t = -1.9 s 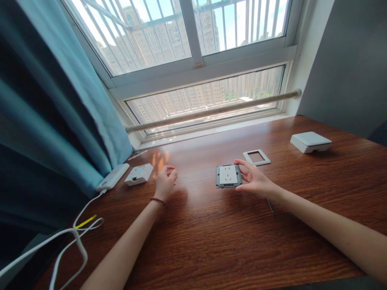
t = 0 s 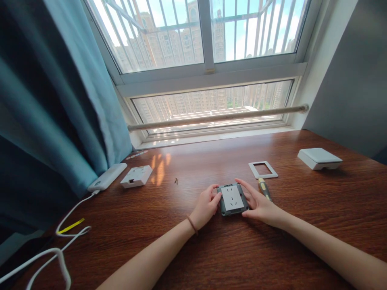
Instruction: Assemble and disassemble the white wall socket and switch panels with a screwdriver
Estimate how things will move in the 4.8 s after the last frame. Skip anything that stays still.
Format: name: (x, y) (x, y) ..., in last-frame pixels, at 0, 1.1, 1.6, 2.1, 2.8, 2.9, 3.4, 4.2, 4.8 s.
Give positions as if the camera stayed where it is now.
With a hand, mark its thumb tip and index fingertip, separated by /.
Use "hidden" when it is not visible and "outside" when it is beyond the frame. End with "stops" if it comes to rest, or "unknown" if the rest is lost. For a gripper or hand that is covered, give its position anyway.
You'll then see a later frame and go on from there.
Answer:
white socket faceplate frame: (263, 169) (263, 169) (262, 169) (255, 165) (234, 199) (233, 200) (233, 201) (234, 201) (233, 197)
left hand: (222, 193)/(222, 188) (219, 189)/(218, 186) (222, 191)/(221, 189) (223, 193)/(218, 184) (232, 225)/(226, 185) (232, 227)/(226, 186) (231, 228)/(226, 186) (228, 204)/(219, 192) (231, 202)/(226, 197)
right hand: (242, 218)/(236, 180) (271, 167)/(273, 169) (272, 170)/(273, 172) (264, 170)/(264, 168) (245, 197)/(244, 197) (245, 196)/(243, 196) (245, 198)/(243, 196) (243, 199)/(241, 194) (241, 198)/(241, 192)

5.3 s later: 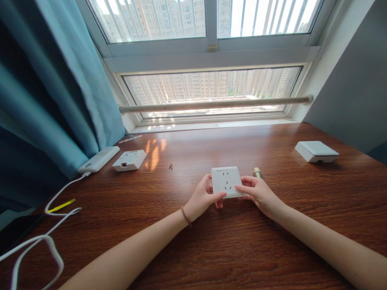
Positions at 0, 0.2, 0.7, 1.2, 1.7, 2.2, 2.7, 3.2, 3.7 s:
five-hole wall socket module: (227, 182) (227, 182) (224, 176) (160, 152) stops
white socket faceplate frame: (227, 182) (227, 182) (224, 176) (160, 152) stops
left hand: (229, 194)/(220, 180) (229, 193)/(220, 181) (218, 180)/(219, 179) (158, 155)/(157, 156) (153, 155)/(154, 156) (151, 155)/(153, 157) (150, 154)/(152, 157) (138, 153)/(137, 156) (158, 157)/(153, 151)

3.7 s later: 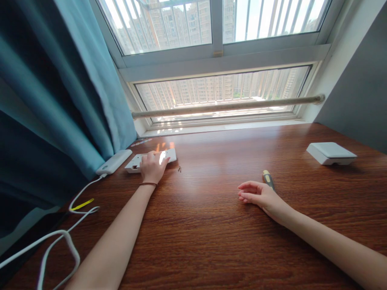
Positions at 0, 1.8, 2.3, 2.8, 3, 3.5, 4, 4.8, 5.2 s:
yellow and black screwdriver: (268, 180) (268, 180) (268, 180) (268, 180) (277, 189) (297, 169) (297, 169) (308, 179) (308, 179)
left hand: (168, 159)/(162, 154) (202, 178)/(210, 173) (203, 179)/(211, 174) (212, 185)/(221, 180) (228, 196)/(236, 192) (239, 199)/(247, 195) (242, 202)/(246, 201) (244, 199)/(251, 197) (317, 177)/(311, 161)

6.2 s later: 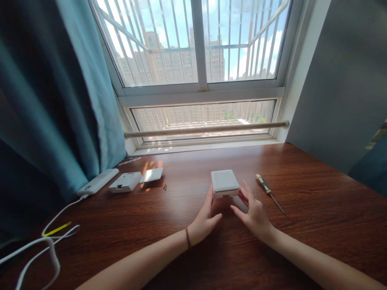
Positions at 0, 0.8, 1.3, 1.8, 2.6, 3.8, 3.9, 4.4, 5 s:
yellow and black screwdriver: (268, 191) (268, 191) (268, 191) (261, 181) (252, 182) (256, 187) (260, 189) (243, 207) (265, 181)
white switch box with mechanism: (225, 184) (217, 196) (216, 198) (215, 198) (215, 198) (214, 199) (214, 199) (218, 197) (214, 197)
white switch faceplate frame: (225, 180) (217, 192) (216, 194) (215, 194) (215, 194) (212, 190) (212, 189) (219, 200) (243, 176)
white switch rocker cover: (230, 180) (222, 191) (220, 193) stops
left hand: (224, 214)/(214, 185) (214, 224)/(210, 194) (210, 223)/(208, 199) unknown
right hand: (233, 206)/(244, 180) (231, 219)/(234, 190) (230, 222)/(230, 193) (258, 180)/(261, 177) (256, 179)/(259, 179) (258, 178)/(261, 181) (257, 178)/(260, 182) (230, 210)/(238, 208) (255, 181)/(258, 180)

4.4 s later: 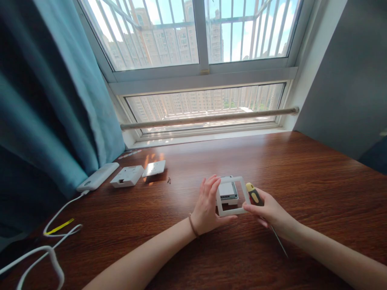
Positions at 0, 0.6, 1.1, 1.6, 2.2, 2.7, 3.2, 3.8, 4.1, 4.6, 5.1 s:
yellow and black screwdriver: (259, 203) (279, 173) (288, 170) (287, 171) (291, 167) (265, 179) (263, 183) (260, 178) (260, 186) (257, 188) (254, 191)
white switch faceplate frame: (233, 197) (257, 169) (270, 171) stops
left hand: (235, 219)/(223, 180) (224, 199)/(214, 171) (223, 197)/(217, 178) (223, 199)/(219, 182) (222, 201)/(219, 182) (231, 204)/(227, 183) stops
right hand: (242, 205)/(250, 202) (267, 173)/(269, 172) (279, 171)/(281, 174) (281, 173)/(283, 176) (281, 167)/(286, 172) (266, 173)/(263, 178) (262, 179)/(261, 185) (262, 181)/(267, 169) (266, 190)/(269, 185) (261, 192)/(254, 188) (258, 194)/(251, 192)

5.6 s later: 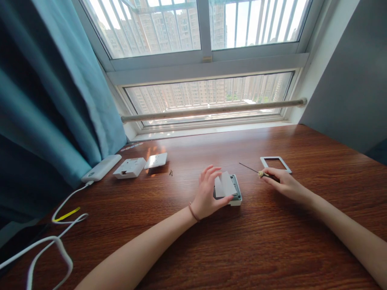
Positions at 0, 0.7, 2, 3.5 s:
yellow and black screwdriver: (262, 174) (264, 176) (291, 156) (259, 179)
white switch rocker cover: (229, 184) (247, 174) (280, 166) (280, 166)
left hand: (233, 199)/(225, 176) (237, 211)/(229, 178) (226, 199)/(225, 176) (227, 200)/(226, 178)
right hand: (261, 181)/(259, 182) (255, 180)/(256, 184) (286, 159)/(287, 158) (257, 181)/(248, 178)

